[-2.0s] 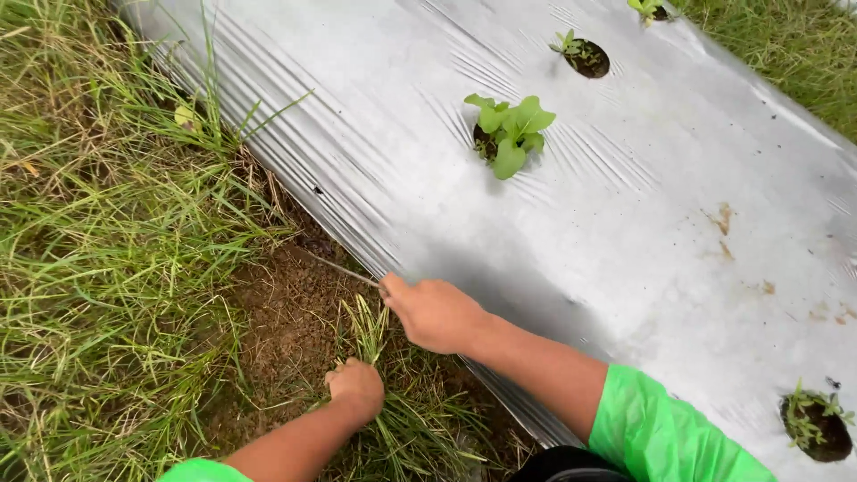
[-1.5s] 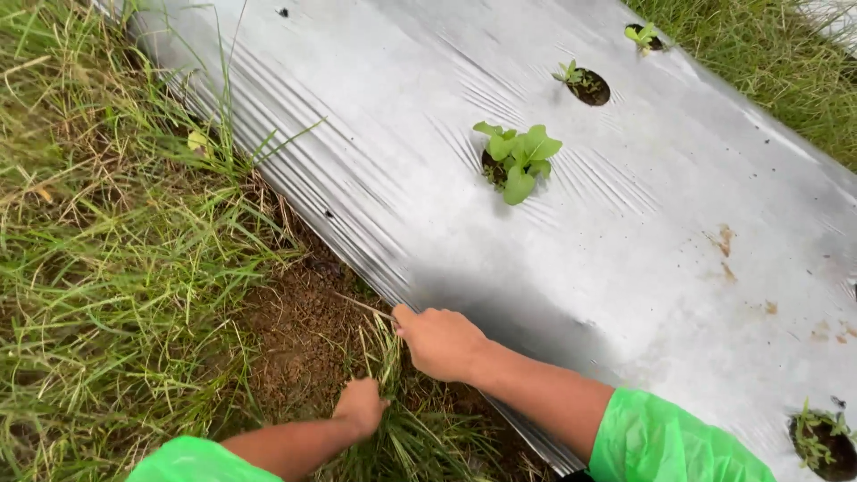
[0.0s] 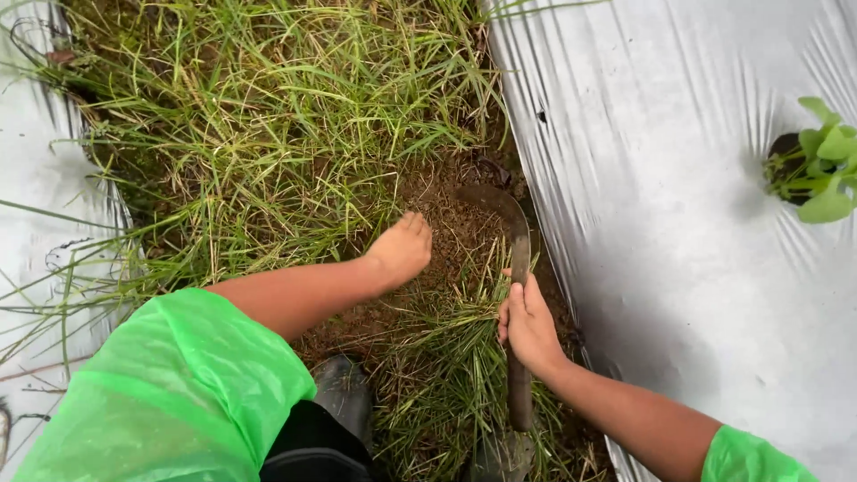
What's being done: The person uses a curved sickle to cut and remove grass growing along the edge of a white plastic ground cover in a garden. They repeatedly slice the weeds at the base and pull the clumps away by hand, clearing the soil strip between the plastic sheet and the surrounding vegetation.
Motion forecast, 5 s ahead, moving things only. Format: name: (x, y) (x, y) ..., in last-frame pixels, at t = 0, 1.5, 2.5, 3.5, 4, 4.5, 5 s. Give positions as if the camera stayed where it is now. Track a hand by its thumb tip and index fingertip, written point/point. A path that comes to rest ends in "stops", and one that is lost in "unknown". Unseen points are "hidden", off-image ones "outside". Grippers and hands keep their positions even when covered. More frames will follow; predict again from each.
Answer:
curved sickle with wooden handle: (521, 261) (496, 229) (476, 239) (476, 237) (466, 234) (466, 222) (464, 220)
clump of green grass: hidden (385, 159) (385, 159) (371, 158) stops
left hand: (408, 258)/(420, 238) (403, 231)/(401, 224) (373, 206)/(367, 188) (372, 199)/(367, 199) (372, 200)/(364, 202) stops
right hand: (521, 283)/(501, 275) (488, 250)/(479, 269) (476, 263)/(464, 268) (476, 258)/(463, 258) (462, 254)/(462, 245) (465, 241)/(470, 233) (467, 244)/(471, 234)

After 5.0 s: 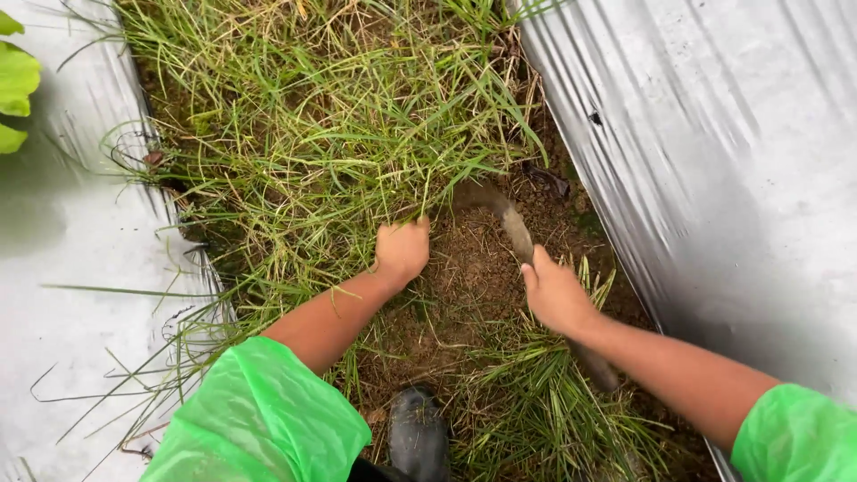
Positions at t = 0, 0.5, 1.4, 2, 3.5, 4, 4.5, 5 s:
curved sickle with wooden handle: (521, 244) (527, 249) (527, 246) (535, 246) (531, 252) (564, 285) (596, 297) (571, 287)
clump of green grass: (406, 204) (408, 201) (402, 206) (403, 211) (403, 217) (414, 251) (434, 330) (475, 353)
left hand: (422, 234)/(419, 227) (429, 236)/(420, 220) (419, 236)/(415, 233) (418, 246)/(415, 242) (418, 246)/(411, 249) (439, 292)/(430, 296) (511, 359)/(490, 340) (466, 277)/(469, 270)
right hand: (526, 272)/(532, 256) (526, 275)/(534, 258) (529, 268)/(524, 248) (539, 264)/(530, 246) (533, 269)/(530, 253) (569, 307)/(570, 292) (615, 331)/(616, 337) (568, 311)/(556, 323)

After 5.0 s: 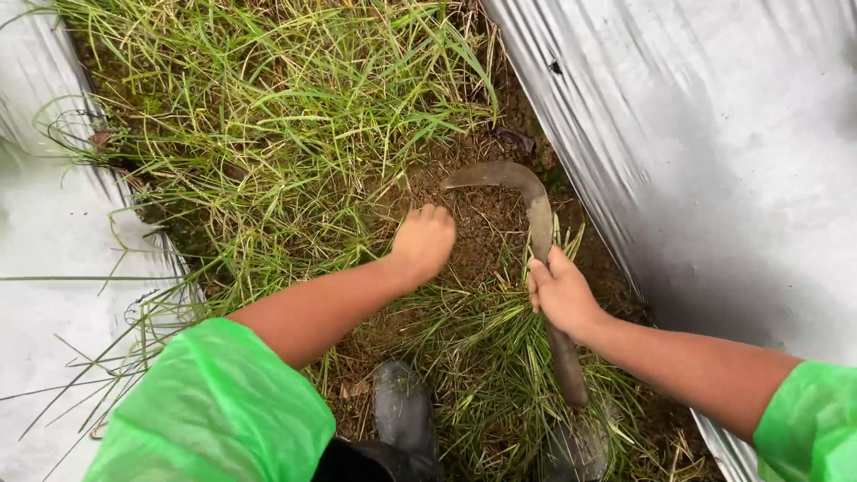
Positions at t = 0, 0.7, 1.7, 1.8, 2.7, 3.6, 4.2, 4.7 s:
curved sickle with wooden handle: (541, 237) (501, 239) (510, 251) (519, 248) (547, 299) (579, 211) (504, 172) (460, 225)
small tuft of grass: (387, 201) (371, 212) (366, 223) (372, 219) (447, 299) hidden hidden hidden
left hand: (439, 236)/(441, 230) (389, 228)/(385, 231) (387, 247)/(385, 251) (396, 244)/(391, 243) (458, 334)/(448, 338) (485, 270)/(466, 281) (461, 228)/(449, 256) (406, 287)/(389, 304)
right hand: (539, 261)/(528, 274) (501, 261)/(492, 272) (515, 274)/(513, 266) (519, 267)/(514, 271) (563, 324)/(559, 314) (591, 227)/(577, 216) (517, 176)/(521, 184) (483, 220)/(498, 227)

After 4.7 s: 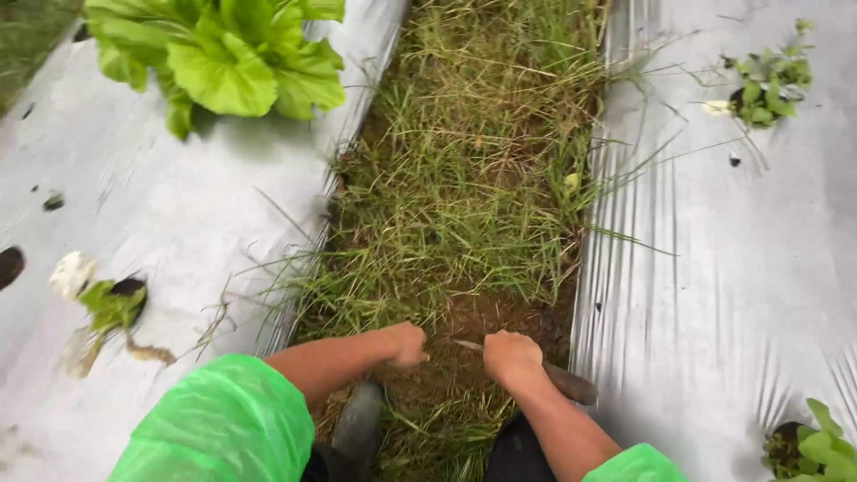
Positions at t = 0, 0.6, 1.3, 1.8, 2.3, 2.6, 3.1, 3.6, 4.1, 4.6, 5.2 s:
curved sickle with wooden handle: (482, 349) (472, 333) (488, 319) (502, 314) (489, 315) (488, 314) (483, 318) (497, 312) (491, 330) (473, 327) (475, 326)
left hand: (426, 359)/(408, 360) (437, 363)/(424, 368) (477, 356)/(474, 334) (445, 318)/(447, 317) (438, 299)/(426, 311) (425, 300)/(423, 312) (429, 302)/(422, 306) (420, 302)/(418, 302) (426, 333)/(432, 322) (419, 326)/(419, 331) (423, 330)/(422, 328)
right hand: (496, 357)/(501, 366) (476, 347)/(482, 353) (481, 338)/(473, 347) (490, 335)/(482, 334) (486, 331)/(478, 340) (488, 327)/(479, 338) (483, 332)/(475, 345) (496, 327)/(488, 338) (489, 349)/(490, 362) (472, 345)/(468, 359) (475, 346)/(486, 345)

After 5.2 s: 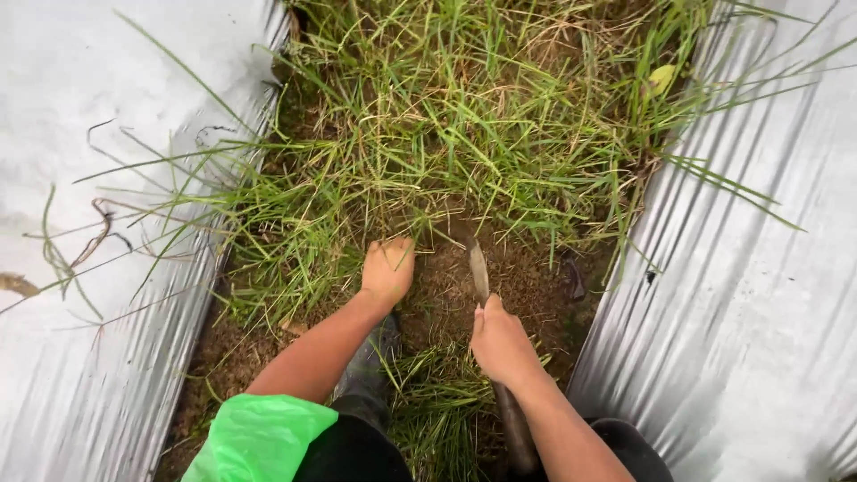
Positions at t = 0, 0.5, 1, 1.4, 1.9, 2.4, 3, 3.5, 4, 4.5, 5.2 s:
curved sickle with wooden handle: (481, 283) (498, 278) (486, 291) (483, 281) (483, 279) (483, 278) (491, 274) (489, 266) (485, 266) (493, 262) (480, 279)
tuft of thin grass stems: hidden hidden hidden hidden hidden hidden hidden (409, 223) (411, 224) (418, 265) (436, 342)
left hand: (406, 258)/(406, 255) (409, 260)/(409, 258) (403, 260)/(406, 260) (403, 252)/(402, 259) (402, 254)/(402, 259) (399, 257)/(400, 258) (448, 319)/(446, 299) (420, 258)/(428, 252) (416, 245)/(412, 249) (440, 308)/(435, 312) (416, 255)/(418, 251)
right hand: (480, 314)/(492, 306) (491, 305)/(483, 315) (486, 316)/(495, 311) (481, 305)/(487, 298) (485, 304)/(494, 292) (486, 305)/(496, 293) (498, 302)/(495, 303) (489, 291)/(485, 296) (486, 293)/(481, 299) (493, 291)/(486, 298) (483, 305)/(485, 282)

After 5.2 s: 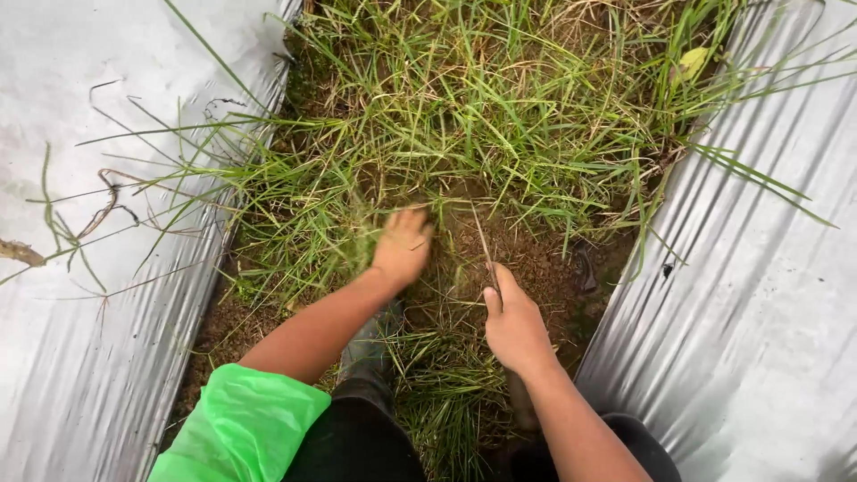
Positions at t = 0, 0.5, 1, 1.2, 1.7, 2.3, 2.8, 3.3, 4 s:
left hand: (424, 239)/(425, 236) (416, 214)/(400, 214) (409, 218)/(402, 224) (407, 216)/(401, 228) (404, 222)/(404, 227) (412, 210)/(405, 226) (414, 216)/(407, 226) (407, 221)/(403, 223) (414, 231)/(397, 238)
right hand: (492, 292)/(494, 269) (470, 299)/(467, 293) (470, 295)/(465, 293) (465, 301)/(464, 297) (481, 295)/(476, 292) (476, 294)/(472, 301) (479, 295)/(474, 297) (483, 298)/(498, 287) (482, 290)/(489, 285)

